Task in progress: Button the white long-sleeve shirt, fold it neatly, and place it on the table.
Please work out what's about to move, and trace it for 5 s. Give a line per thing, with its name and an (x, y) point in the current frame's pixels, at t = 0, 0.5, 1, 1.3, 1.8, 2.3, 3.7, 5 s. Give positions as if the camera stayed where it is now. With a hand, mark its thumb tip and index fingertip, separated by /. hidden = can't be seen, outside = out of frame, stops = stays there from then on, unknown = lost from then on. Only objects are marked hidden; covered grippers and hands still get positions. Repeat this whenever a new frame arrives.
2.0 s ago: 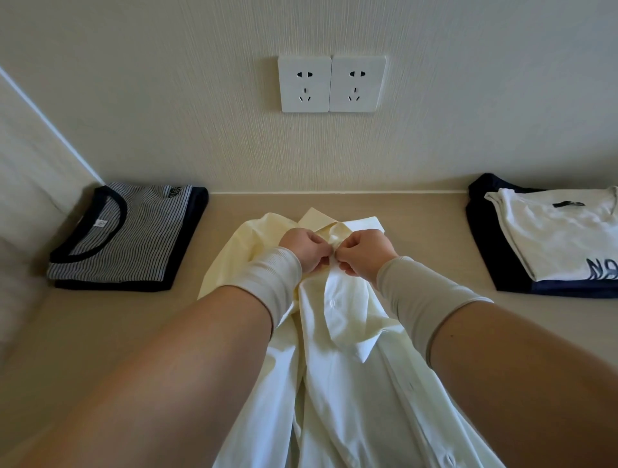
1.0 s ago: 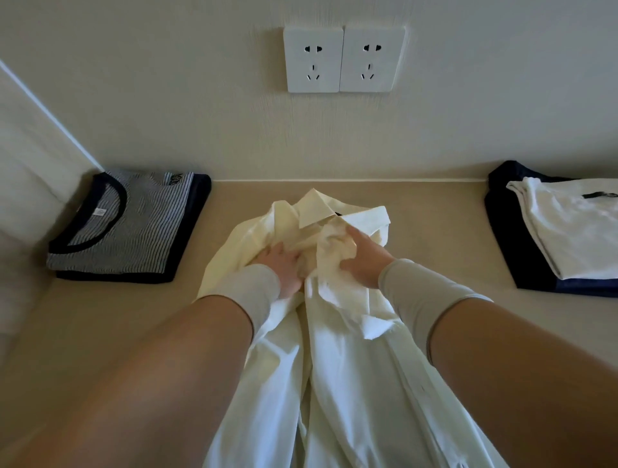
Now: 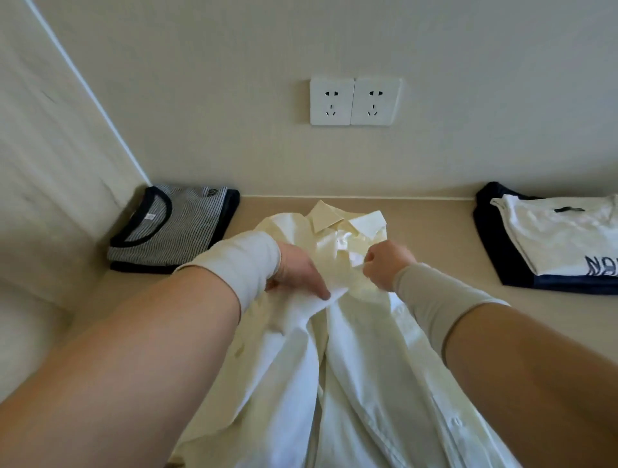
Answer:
white long-sleeve shirt: (333, 349) (340, 352) (348, 350) (348, 350) (348, 348) (348, 347) (333, 348) (319, 331)
left hand: (327, 296)/(319, 291) (336, 265)/(339, 267) (332, 277)/(333, 283) (342, 280)/(345, 282) (344, 272)/(345, 272) (343, 273)/(346, 271) (288, 267)/(284, 263) (312, 287)/(313, 288)
right hand: (371, 264)/(368, 265) (341, 287)/(356, 276) (360, 281)/(357, 286) (357, 276)/(356, 281) (358, 270)/(351, 275) (354, 273)/(351, 274) (357, 265)/(360, 270) (319, 300)/(306, 287)

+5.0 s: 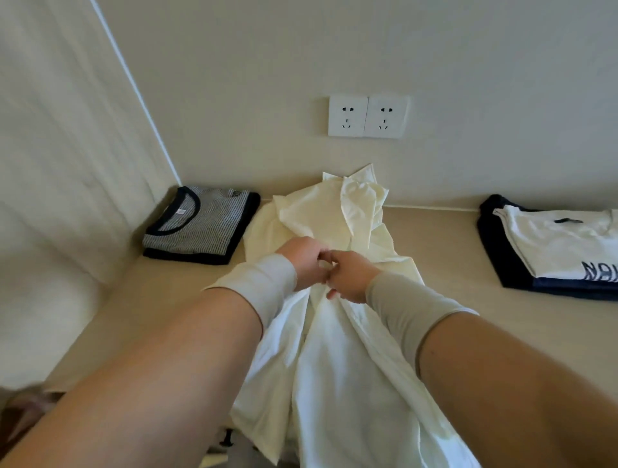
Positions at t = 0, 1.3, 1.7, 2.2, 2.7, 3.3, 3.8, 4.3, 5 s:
white long-sleeve shirt: (330, 309) (346, 333) (339, 341) (327, 340) (333, 309) (344, 305) (340, 305) stops
left hand: (326, 268)/(327, 270) (319, 412)/(299, 355) (306, 405)/(290, 388) (299, 336)/(308, 330) (320, 271)/(327, 260) (341, 275)/(341, 273) stops
right hand: (331, 282)/(320, 272) (436, 385)/(435, 386) (404, 364)/(404, 375) (363, 343)/(356, 330) (334, 283)/(346, 266) (352, 274)/(352, 280) (348, 275)/(348, 275) (357, 268)/(354, 274) (347, 278)/(347, 279)

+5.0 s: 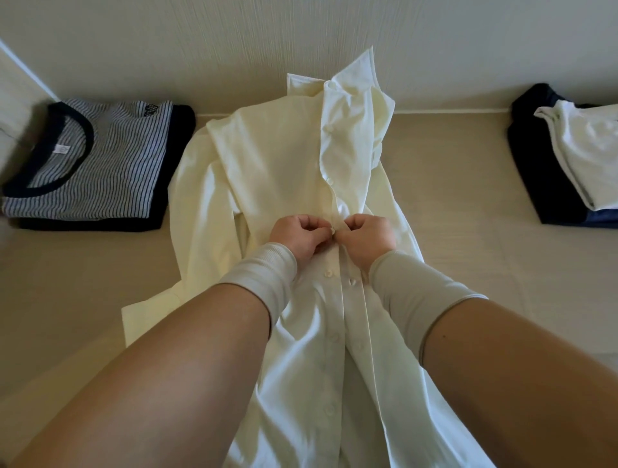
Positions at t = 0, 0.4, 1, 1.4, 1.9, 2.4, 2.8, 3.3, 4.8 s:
right hand: (337, 233)/(337, 236) (333, 232)/(334, 230) (341, 233)/(335, 232) (332, 233)/(333, 234) (327, 234)/(332, 235) (333, 240)/(334, 234) (327, 236)/(332, 234) (332, 232)/(329, 235) (325, 238)/(331, 237)

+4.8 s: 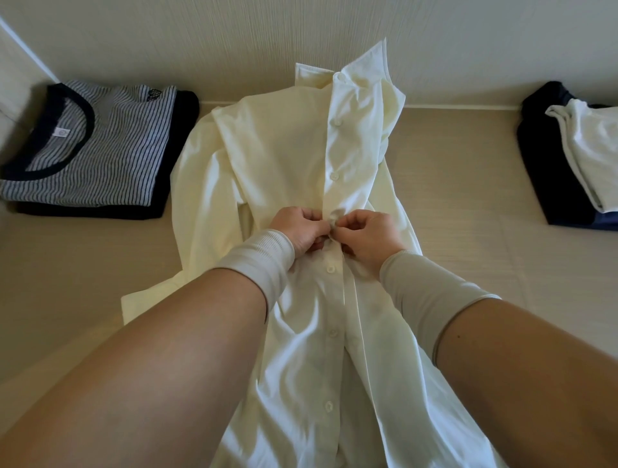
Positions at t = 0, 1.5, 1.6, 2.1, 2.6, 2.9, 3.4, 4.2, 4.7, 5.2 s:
white long-sleeve shirt: (326, 268) (332, 283) (333, 284) (326, 287) (326, 287) (324, 288) (321, 291) (320, 294) (328, 297) (332, 297)
left hand: (329, 231)/(329, 232) (323, 273)/(324, 272) (323, 271)/(321, 274) (324, 276)/(327, 273) (325, 272)/(325, 270) (326, 273)/(327, 270) (323, 273)/(329, 270) (332, 275)/(330, 274) (326, 275)/(326, 285) (333, 278)/(337, 281)
right hand: (329, 232)/(335, 230) (347, 265)/(347, 267) (341, 265)/(339, 263) (352, 260)/(350, 260) (334, 272)/(330, 271) (345, 280)/(329, 273) (329, 277)/(333, 276) (322, 291)/(332, 278) (348, 288)/(340, 281) (349, 283)/(344, 279)

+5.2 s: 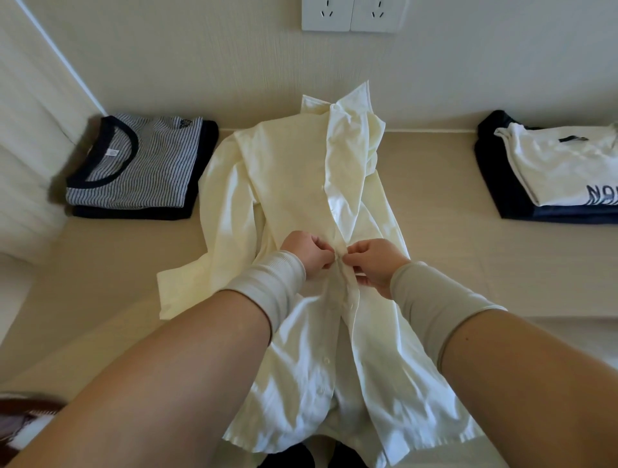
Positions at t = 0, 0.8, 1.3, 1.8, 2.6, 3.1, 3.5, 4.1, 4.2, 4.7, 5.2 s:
white long-sleeve shirt: (330, 272) (330, 276) (331, 278) (329, 275) (327, 273) (329, 270) (327, 265) (322, 236) (323, 236) (327, 237) (328, 239)
left hand: (331, 258)/(334, 258) (330, 258)/(334, 256) (335, 255)/(332, 258) (332, 256)/(330, 260) (327, 260)/(330, 255) (334, 243)/(330, 239) (334, 228)/(335, 222) (316, 208)/(317, 188) (317, 207)/(317, 186) (327, 239)/(327, 236) (330, 244)/(331, 243)
right hand: (343, 261)/(339, 259) (338, 261)/(341, 258) (341, 265)/(340, 265) (339, 261)/(341, 259) (336, 259)/(338, 256) (334, 245)/(338, 243) (348, 233)/(340, 232) (343, 219)/(339, 193) (338, 218)/(343, 191) (342, 238)/(346, 236) (338, 246)/(337, 246)

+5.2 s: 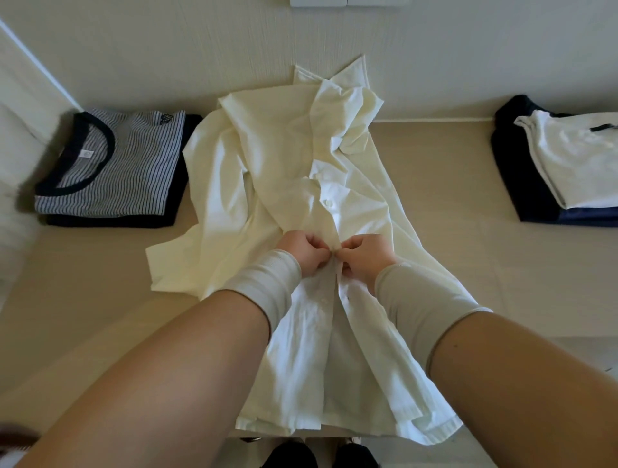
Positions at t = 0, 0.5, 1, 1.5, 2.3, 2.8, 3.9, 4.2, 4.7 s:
white long-sleeve shirt: (323, 249) (321, 249) (321, 248) (319, 247) (315, 261) (317, 267) stops
left hand: (326, 254)/(327, 254) (324, 254)/(326, 251) (327, 250)/(322, 252) (322, 250)/(314, 248) (325, 306)/(325, 301) (335, 306)/(336, 309) (331, 304)/(334, 313) (332, 305)/(336, 304) (340, 295)/(333, 298)
right hand: (335, 257)/(334, 256) (336, 253)/(333, 254) (330, 253)/(329, 255) (330, 248)/(330, 249) (352, 300)/(355, 301) (346, 310)/(348, 310) (347, 310)/(343, 312) (346, 315)/(344, 312) (344, 307)/(342, 309)

